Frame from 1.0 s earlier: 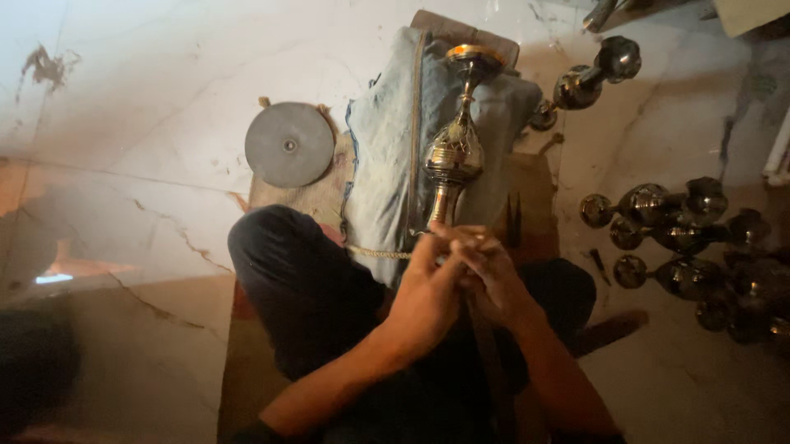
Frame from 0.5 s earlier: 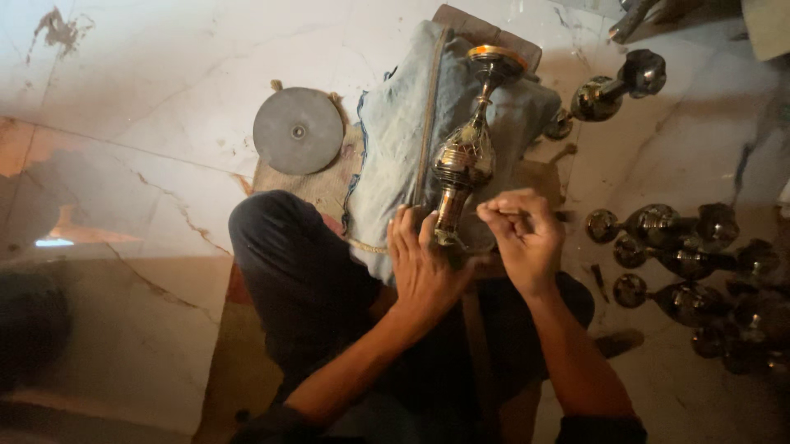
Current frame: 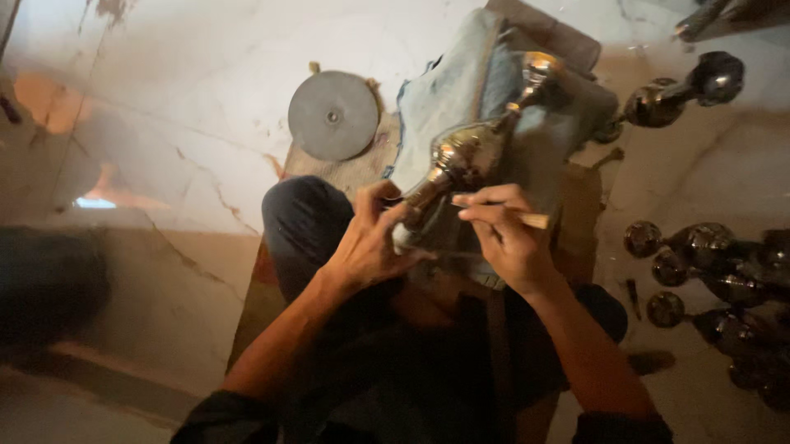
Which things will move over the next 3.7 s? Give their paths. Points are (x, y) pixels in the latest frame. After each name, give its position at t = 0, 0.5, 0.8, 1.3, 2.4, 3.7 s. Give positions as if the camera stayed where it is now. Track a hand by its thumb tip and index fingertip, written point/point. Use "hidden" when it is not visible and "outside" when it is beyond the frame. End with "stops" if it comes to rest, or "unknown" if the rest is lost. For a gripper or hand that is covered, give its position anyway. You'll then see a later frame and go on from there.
engraved brass vase: (469, 149) (460, 154) (456, 158) (458, 160) stops
wooden-handled engraving tool: (509, 213) (465, 195) (465, 190) (470, 204) (467, 208) (469, 201)
left hand: (423, 253)/(407, 205) (404, 243)/(406, 214) (405, 246)/(406, 213) (413, 252)/(398, 199) (414, 234)/(389, 204) (426, 260)/(400, 202)
right hand: (468, 210)/(471, 213) (432, 199)/(445, 200) (429, 195)/(449, 196) (433, 203)/(452, 208) stops

